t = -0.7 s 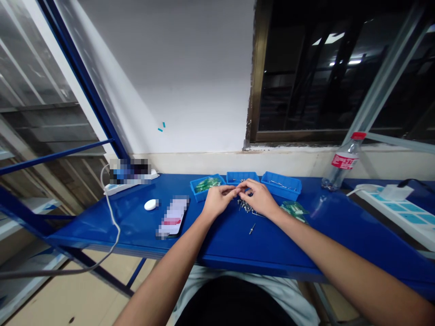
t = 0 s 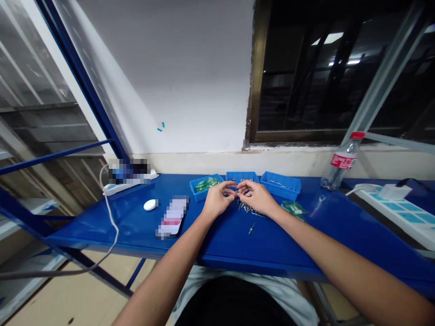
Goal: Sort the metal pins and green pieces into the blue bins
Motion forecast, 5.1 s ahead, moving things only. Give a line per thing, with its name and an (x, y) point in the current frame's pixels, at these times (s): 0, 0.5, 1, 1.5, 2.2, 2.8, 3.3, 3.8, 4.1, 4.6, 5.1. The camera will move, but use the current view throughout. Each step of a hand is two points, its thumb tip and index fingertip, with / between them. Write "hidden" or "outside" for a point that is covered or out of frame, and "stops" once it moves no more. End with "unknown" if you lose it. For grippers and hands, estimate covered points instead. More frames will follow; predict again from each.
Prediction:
small metal pin: (237, 191) (238, 190) (238, 190) (238, 189) (243, 182) (242, 181) hidden hidden hidden hidden hidden
small metal pin: hidden hidden hidden hidden hidden hidden hidden hidden (231, 191) (239, 189) (235, 190)
left hand: (235, 196)/(237, 184) (239, 193)/(240, 190) (238, 195)/(239, 192) (236, 194)/(236, 188) (231, 189)/(230, 182) (216, 180)/(219, 175) (209, 179)/(212, 172) (214, 181)/(220, 175) (226, 189)/(233, 183) (239, 189)/(243, 194) (238, 195)/(240, 192)
right hand: (240, 195)/(237, 190) (240, 192)/(237, 190) (239, 192)/(239, 191) (240, 194)/(239, 190) (247, 184)/(245, 181) (247, 184)/(241, 183) (227, 206)/(220, 199) (227, 210)/(219, 212) (239, 195)/(229, 194) (242, 189)/(236, 182) (241, 191)/(234, 189)

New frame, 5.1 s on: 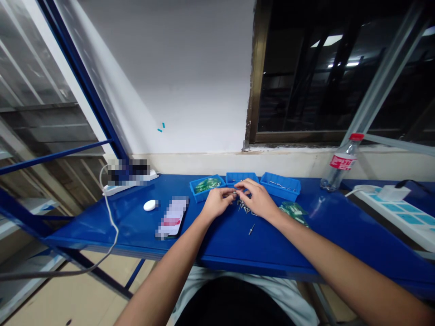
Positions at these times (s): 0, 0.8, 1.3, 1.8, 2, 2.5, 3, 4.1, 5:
small metal pin: (235, 191) (238, 193) (237, 191) (242, 184) (249, 180) hidden hidden hidden hidden
small metal pin: hidden hidden hidden hidden hidden (238, 199) (236, 191) stops
left hand: (238, 196)/(240, 192) (238, 196)/(240, 196) (236, 194)/(237, 192) (236, 193)/(237, 191) (238, 202)/(242, 197) (236, 203)/(240, 202) (236, 196)/(239, 191) stops
right hand: (240, 192)/(234, 189) (241, 195)/(237, 195) (239, 194)/(237, 191) (247, 187)/(244, 184) (255, 181)/(253, 180) (252, 183)/(248, 182) (237, 193)/(237, 191) (242, 193)/(238, 192) (242, 195)/(237, 193)

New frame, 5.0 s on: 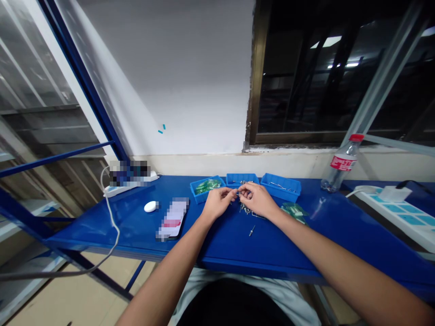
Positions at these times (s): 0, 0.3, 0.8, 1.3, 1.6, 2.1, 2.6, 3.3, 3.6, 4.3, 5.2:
small metal pin: (238, 192) (237, 193) (237, 191) (240, 191) (249, 183) hidden hidden hidden hidden hidden hidden
left hand: (238, 192)/(239, 195) (239, 195)/(240, 194) (237, 196)/(237, 186) (238, 193)/(235, 186) (247, 206)/(249, 199) (240, 208)/(246, 206) (234, 197)/(238, 195) (236, 195)/(234, 179) (238, 195)/(235, 177) (236, 198)/(238, 195) (237, 196)/(238, 193)
right hand: (242, 196)/(238, 194) (241, 195)/(237, 195) (239, 194)/(239, 192) (242, 192)/(240, 190) (252, 183)/(247, 180) (249, 183)/(247, 179) (244, 189)/(241, 187) (240, 193)/(238, 191) stops

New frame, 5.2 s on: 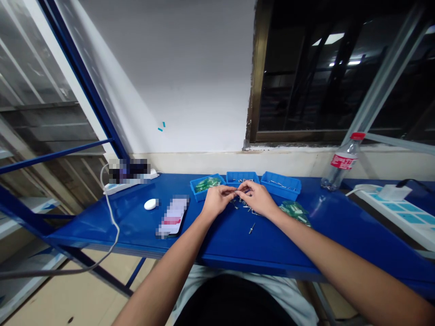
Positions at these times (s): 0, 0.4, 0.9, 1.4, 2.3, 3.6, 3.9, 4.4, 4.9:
small metal pin: (237, 191) (239, 188) (241, 182) hidden hidden hidden hidden hidden hidden
left hand: (237, 194)/(238, 191) (236, 191)/(237, 186) (226, 186)/(231, 183) (226, 188)/(232, 184) (230, 192)/(237, 190) (235, 192)/(238, 184) (239, 191)/(239, 192) (235, 195)/(237, 192) (237, 193)/(237, 189)
right hand: (238, 193)/(238, 191) (242, 190)/(239, 184) (246, 186)/(240, 185) (237, 201)/(232, 203) (239, 200)/(232, 199) (240, 193)/(236, 188) stops

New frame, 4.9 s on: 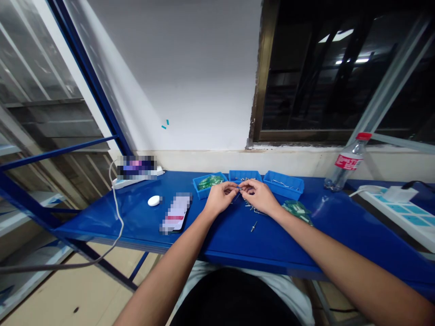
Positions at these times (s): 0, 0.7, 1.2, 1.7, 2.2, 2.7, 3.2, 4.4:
left hand: (239, 191)/(240, 187) (239, 194)/(240, 191) (240, 190)/(240, 190) (239, 193)/(240, 190) (238, 190)/(239, 183) (226, 177)/(234, 178) (233, 183)/(238, 182) (241, 192)/(243, 191)
right hand: (242, 192)/(239, 188) (241, 191)/(241, 188) (243, 193)/(238, 189) (241, 190)/(241, 187) (246, 187)/(243, 184) (239, 196)/(232, 197) (240, 192)/(235, 192) (244, 192)/(240, 191)

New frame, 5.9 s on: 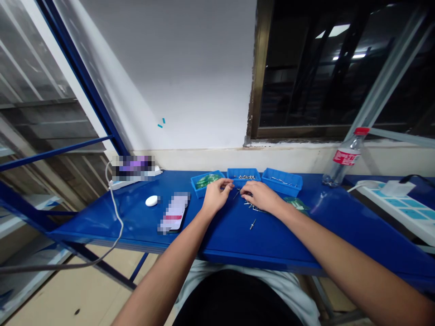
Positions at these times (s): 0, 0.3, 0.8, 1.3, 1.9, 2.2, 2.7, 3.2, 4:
small metal pin: hidden (240, 189) (239, 187) (239, 188) (240, 187) (241, 189) (239, 189) (244, 178) hidden
left hand: (231, 185)/(234, 183) (235, 188)/(237, 185) (238, 189)/(240, 189) (240, 190)/(240, 190) (239, 189)/(240, 188) (241, 191)/(242, 192) (237, 193)/(238, 183) (231, 184)/(232, 178) (236, 183)/(239, 188)
right hand: (243, 196)/(241, 197) (244, 190)/(240, 190) (243, 190)/(239, 187) (242, 190)/(237, 188) (244, 191)/(239, 186) (243, 192)/(239, 190) (241, 192)/(240, 188) (248, 181)/(243, 181) (240, 185)/(240, 179)

